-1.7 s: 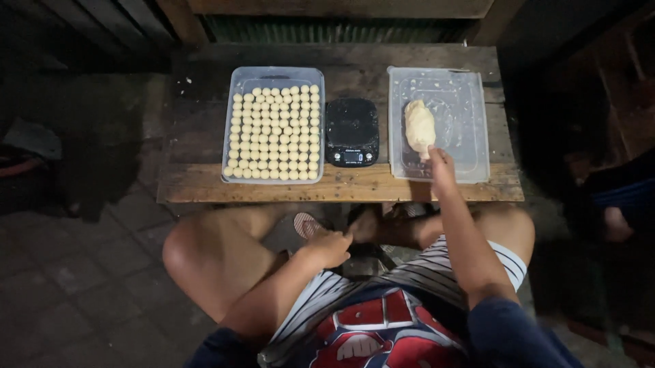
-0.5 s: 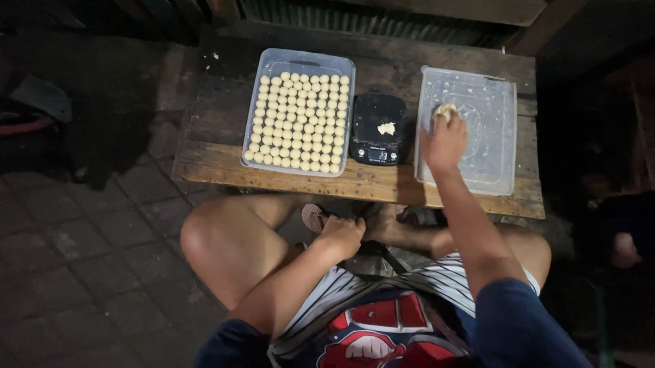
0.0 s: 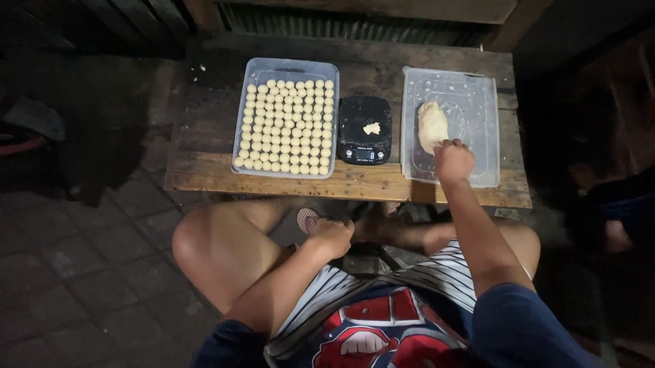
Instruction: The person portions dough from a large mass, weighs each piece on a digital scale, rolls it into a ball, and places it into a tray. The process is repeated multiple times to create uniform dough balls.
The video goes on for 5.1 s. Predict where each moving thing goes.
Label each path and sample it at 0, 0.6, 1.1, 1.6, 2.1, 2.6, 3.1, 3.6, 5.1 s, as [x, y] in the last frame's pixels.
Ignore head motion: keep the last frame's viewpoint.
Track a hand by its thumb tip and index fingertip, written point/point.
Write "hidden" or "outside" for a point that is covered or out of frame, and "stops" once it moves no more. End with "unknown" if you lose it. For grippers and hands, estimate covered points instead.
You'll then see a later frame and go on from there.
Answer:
small pale dough piece: [372, 129] [372, 129] [372, 129] [372, 129] [372, 129] [372, 129] [372, 129] [372, 129] [352, 203]
left hand: [348, 243]/[346, 224] [348, 243]/[346, 223] [346, 237]/[345, 220] [349, 242]/[347, 224] [346, 241]/[343, 224] [349, 242]/[345, 225] [346, 239]/[344, 222] [350, 239]/[349, 226] [351, 182]/[362, 196]
right hand: [435, 149]/[445, 149] [404, 126]/[402, 125] [386, 115]/[393, 126] [433, 164]/[458, 151] [429, 161]/[447, 148] [435, 141]/[440, 143] [378, 122]/[380, 123] [400, 103]/[399, 104] [345, 207]/[347, 194]

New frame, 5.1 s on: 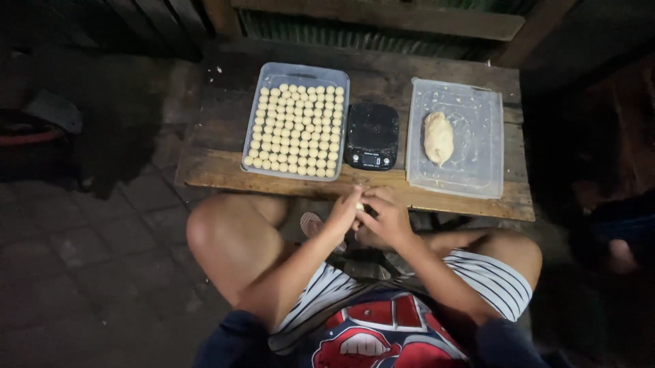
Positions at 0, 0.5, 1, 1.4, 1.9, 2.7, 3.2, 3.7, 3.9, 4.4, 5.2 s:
small pale dough piece: [359, 206] hidden hidden hidden hidden hidden hidden hidden hidden hidden [346, 198]
left hand: [359, 185]/[369, 200] [379, 214]/[387, 194] [332, 268]/[347, 217] [375, 216]/[396, 191] [359, 240]/[371, 191] [389, 227]/[400, 212] [395, 236]/[401, 213] [393, 219]/[398, 198] [368, 254]/[372, 213] [389, 217]/[394, 201] [346, 187]/[344, 189]
right hand: [353, 209]/[356, 195] [386, 247]/[401, 186] [374, 257]/[393, 192] [388, 230]/[406, 183] [368, 245]/[384, 190] [372, 244]/[383, 196] [371, 258]/[369, 215] [379, 238]/[388, 196] [376, 240]/[382, 202] [381, 233]/[389, 196] [366, 186]/[379, 186]

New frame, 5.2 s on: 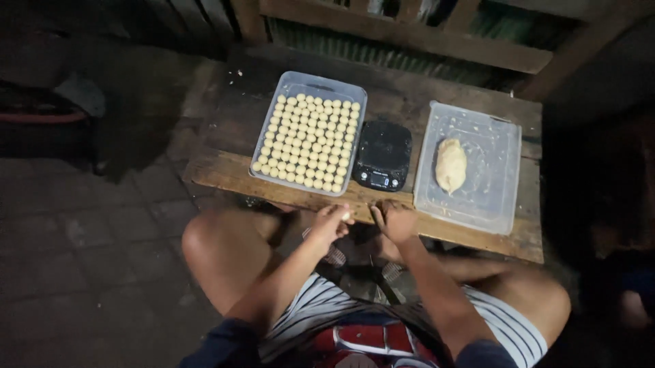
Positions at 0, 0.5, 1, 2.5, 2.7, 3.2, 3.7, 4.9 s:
small pale dough piece: [347, 217] [282, 95] hidden [294, 95] stops
left hand: [348, 206]/[346, 208] [289, 97]/[282, 90] [294, 93]/[293, 92] [398, 260]/[412, 236] [420, 251]/[438, 224] [428, 231]/[434, 216] [424, 230]/[430, 217] [421, 234]/[435, 214]
right hand: [369, 207]/[382, 208] [373, 200]/[385, 208] [373, 199]/[381, 202] [443, 185]/[448, 176] [446, 184]/[448, 177] [446, 194]/[452, 194] [452, 191]/[458, 191] [459, 198]/[455, 201]

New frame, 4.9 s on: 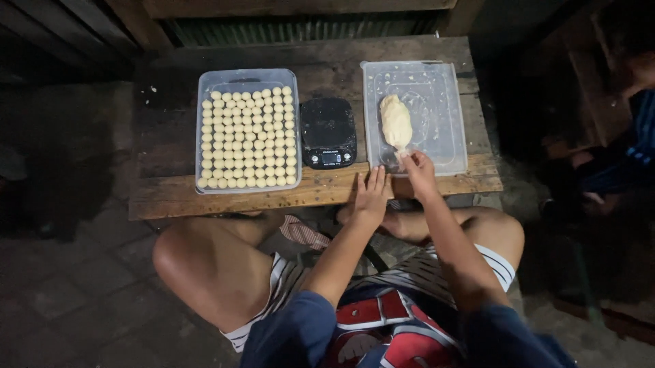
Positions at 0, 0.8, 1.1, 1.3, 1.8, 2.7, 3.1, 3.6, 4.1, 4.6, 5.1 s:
small pale dough piece: [404, 154] [332, 131] [326, 131] [326, 131] [326, 131] [325, 133] [321, 202] hidden hidden hidden hidden
left hand: [381, 198]/[390, 175] [340, 230]/[342, 214] [342, 241]/[348, 227] [341, 242]/[349, 225] [341, 249]/[352, 233] [336, 230]/[326, 222] [308, 175]/[322, 189] [390, 226]/[390, 201] [368, 273]/[393, 210] [371, 252]/[392, 222] [372, 269]/[371, 235]
right hand: [405, 154]/[403, 157] [333, 127]/[333, 128] [337, 120]/[348, 128] [374, 130]/[380, 127] [398, 150]/[407, 153] [325, 135]/[326, 126] [319, 205]/[324, 190] [384, 266]/[392, 185] [437, 256]/[454, 233] [391, 324]/[398, 240] [371, 327]/[354, 256]

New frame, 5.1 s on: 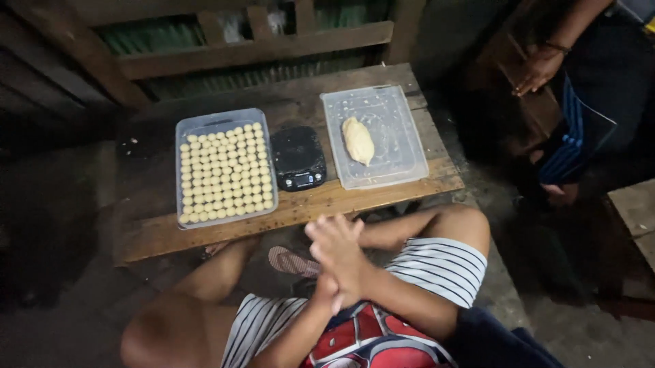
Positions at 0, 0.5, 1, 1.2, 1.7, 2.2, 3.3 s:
left hand: [349, 270]/[346, 242] [315, 252]/[321, 230] [286, 243]/[305, 210] [299, 277]/[306, 222] [285, 273]/[271, 239] [308, 247]/[309, 225] [218, 205]/[220, 204]
right hand: [342, 310]/[317, 246] [329, 302]/[310, 232] [309, 330]/[275, 263] [304, 295]/[281, 225] [295, 289]/[281, 224] [297, 264]/[290, 208] [310, 203]/[325, 206]

